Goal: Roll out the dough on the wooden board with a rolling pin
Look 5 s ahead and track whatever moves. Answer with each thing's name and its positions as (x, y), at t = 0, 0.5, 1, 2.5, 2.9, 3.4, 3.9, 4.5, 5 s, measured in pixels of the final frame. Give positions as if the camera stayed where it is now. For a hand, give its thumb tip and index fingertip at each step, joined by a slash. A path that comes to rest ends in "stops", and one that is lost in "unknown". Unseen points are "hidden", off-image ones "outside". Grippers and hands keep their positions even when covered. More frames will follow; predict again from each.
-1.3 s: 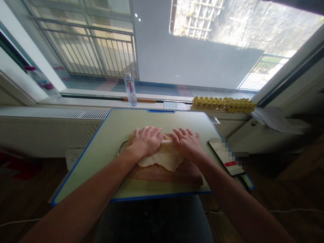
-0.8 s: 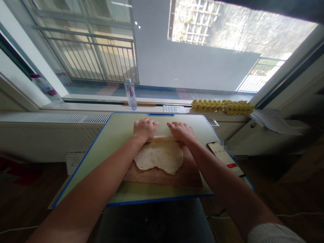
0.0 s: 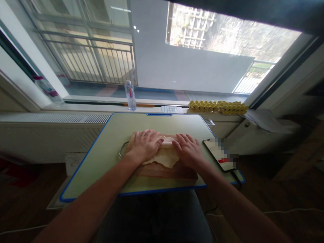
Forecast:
wooden rolling pin: (167, 146) (176, 146) (177, 147) (180, 159) (179, 155) (180, 162) (177, 166) (165, 150) (166, 156)
left hand: (162, 140)/(158, 133) (171, 148)/(169, 144) (175, 133)/(173, 129) (179, 156)/(176, 144) (179, 148)/(175, 138) (188, 170)/(179, 150) (168, 170)/(172, 161) (162, 135)/(160, 131) (164, 139)/(161, 131)
right hand: (174, 142)/(177, 135) (189, 152)/(187, 147) (184, 138)/(184, 137) (186, 157)/(187, 146) (184, 148)/(185, 140) (187, 160)/(188, 148) (189, 171)/(187, 163) (173, 143)/(175, 139) (175, 148)/(179, 138)

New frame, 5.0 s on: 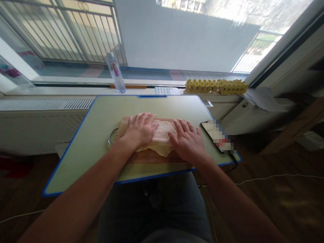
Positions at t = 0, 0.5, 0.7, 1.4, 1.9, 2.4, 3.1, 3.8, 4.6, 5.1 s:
wooden rolling pin: (161, 140) (161, 139) (162, 142) (162, 148) (162, 157) (159, 155) (141, 137) (144, 142) (140, 148) (155, 131)
left hand: (157, 123)/(154, 115) (157, 123)/(155, 115) (158, 128)/(155, 118) (156, 138)/(155, 126) (160, 157)/(158, 140) (147, 156)/(152, 149) (132, 140)/(136, 133) (143, 127)/(144, 117) (136, 132)/(137, 123) (132, 141)/(127, 122)
right hand: (170, 132)/(174, 120) (170, 131)/(174, 120) (171, 135)/(175, 123) (171, 144)/(175, 131) (173, 163)/(175, 144) (172, 157)/(172, 150) (149, 125)/(152, 118) (149, 134)/(151, 121) (138, 152)/(146, 140) (163, 139)/(166, 135)

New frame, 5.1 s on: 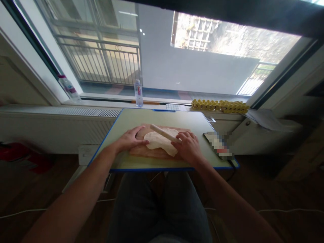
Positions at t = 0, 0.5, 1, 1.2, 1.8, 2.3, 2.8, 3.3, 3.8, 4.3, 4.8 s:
wooden rolling pin: (167, 135) (170, 134) (178, 139) (176, 136) (169, 131) (162, 134) (165, 134) (166, 136) (165, 136) stops
flat sheet of dough: (160, 141) (160, 141) (160, 141) (164, 139) (161, 135) stops
left hand: (149, 140)/(145, 127) (151, 132)/(148, 126) (151, 130)/(148, 128) (152, 127)/(148, 124) (146, 128)/(143, 126) (155, 119)/(154, 120) (153, 120)/(154, 119) (155, 124)/(156, 121) (157, 123)/(157, 120) (157, 115)/(155, 114) (157, 120)/(157, 119)
right hand: (173, 142)/(175, 139) (178, 142)/(180, 139) (184, 148)/(185, 150) (182, 147)/(183, 149) (175, 140)/(178, 143) (171, 137)/(171, 133) (177, 126)/(178, 122) (180, 130)/(180, 126) (176, 126)/(181, 122) (178, 121)/(180, 122) (179, 125)/(182, 122)

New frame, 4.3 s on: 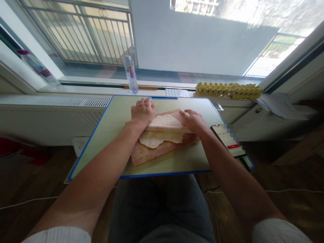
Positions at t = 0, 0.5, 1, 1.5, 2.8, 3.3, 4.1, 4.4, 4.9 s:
wooden rolling pin: (166, 130) (166, 133) (167, 136) (167, 137) (168, 137) (168, 136) (168, 141) stops
left hand: (154, 104)/(152, 103) (154, 111)/(154, 109) (157, 116)/(155, 112) (157, 119)/(155, 114) (157, 121)/(155, 114) (156, 122)/(155, 114) (156, 128)/(154, 118) (156, 130)/(154, 120) (156, 134)/(155, 123)

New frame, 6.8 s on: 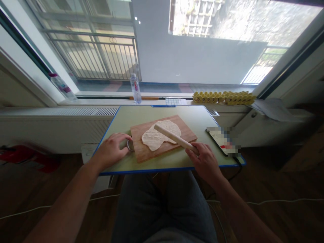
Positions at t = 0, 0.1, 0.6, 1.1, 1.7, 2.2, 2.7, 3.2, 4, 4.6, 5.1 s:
wooden rolling pin: (175, 138) (175, 135) (171, 124) (171, 133) (174, 131) (169, 129) (171, 130) (170, 133) stops
left hand: (128, 147)/(132, 141) (130, 150)/(130, 147) (152, 161)/(150, 164) (173, 157)/(172, 162) (164, 124)/(163, 123) (159, 118)/(161, 114) (163, 116)/(163, 112) (163, 120)/(162, 114) (170, 117)/(167, 112) (170, 120)/(170, 115) (169, 121)/(169, 116)
right hand: (188, 148)/(188, 145) (186, 146)/(187, 144) (181, 134)/(182, 132) (183, 140)/(183, 137) (185, 135)/(184, 130) (183, 124)/(182, 125) (184, 126)/(182, 123) (185, 131)/(182, 127) (183, 123)/(184, 122) (183, 126)/(183, 121) (184, 127)/(184, 121)

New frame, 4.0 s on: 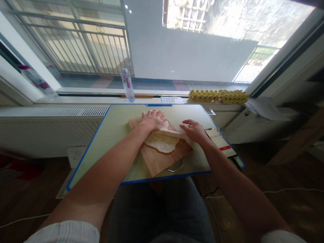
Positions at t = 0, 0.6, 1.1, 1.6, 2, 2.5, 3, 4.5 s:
wooden rolling pin: (170, 133) (170, 135) (170, 135) (170, 136) (170, 138) (171, 142) (171, 146) (169, 134)
left hand: (167, 118)/(164, 113) (168, 122)/(167, 116) (166, 123)/(166, 118) (166, 125)/(166, 119) (165, 129)/(166, 123) (166, 131)/(165, 125) (165, 141)/(165, 132) (167, 122)/(165, 116)

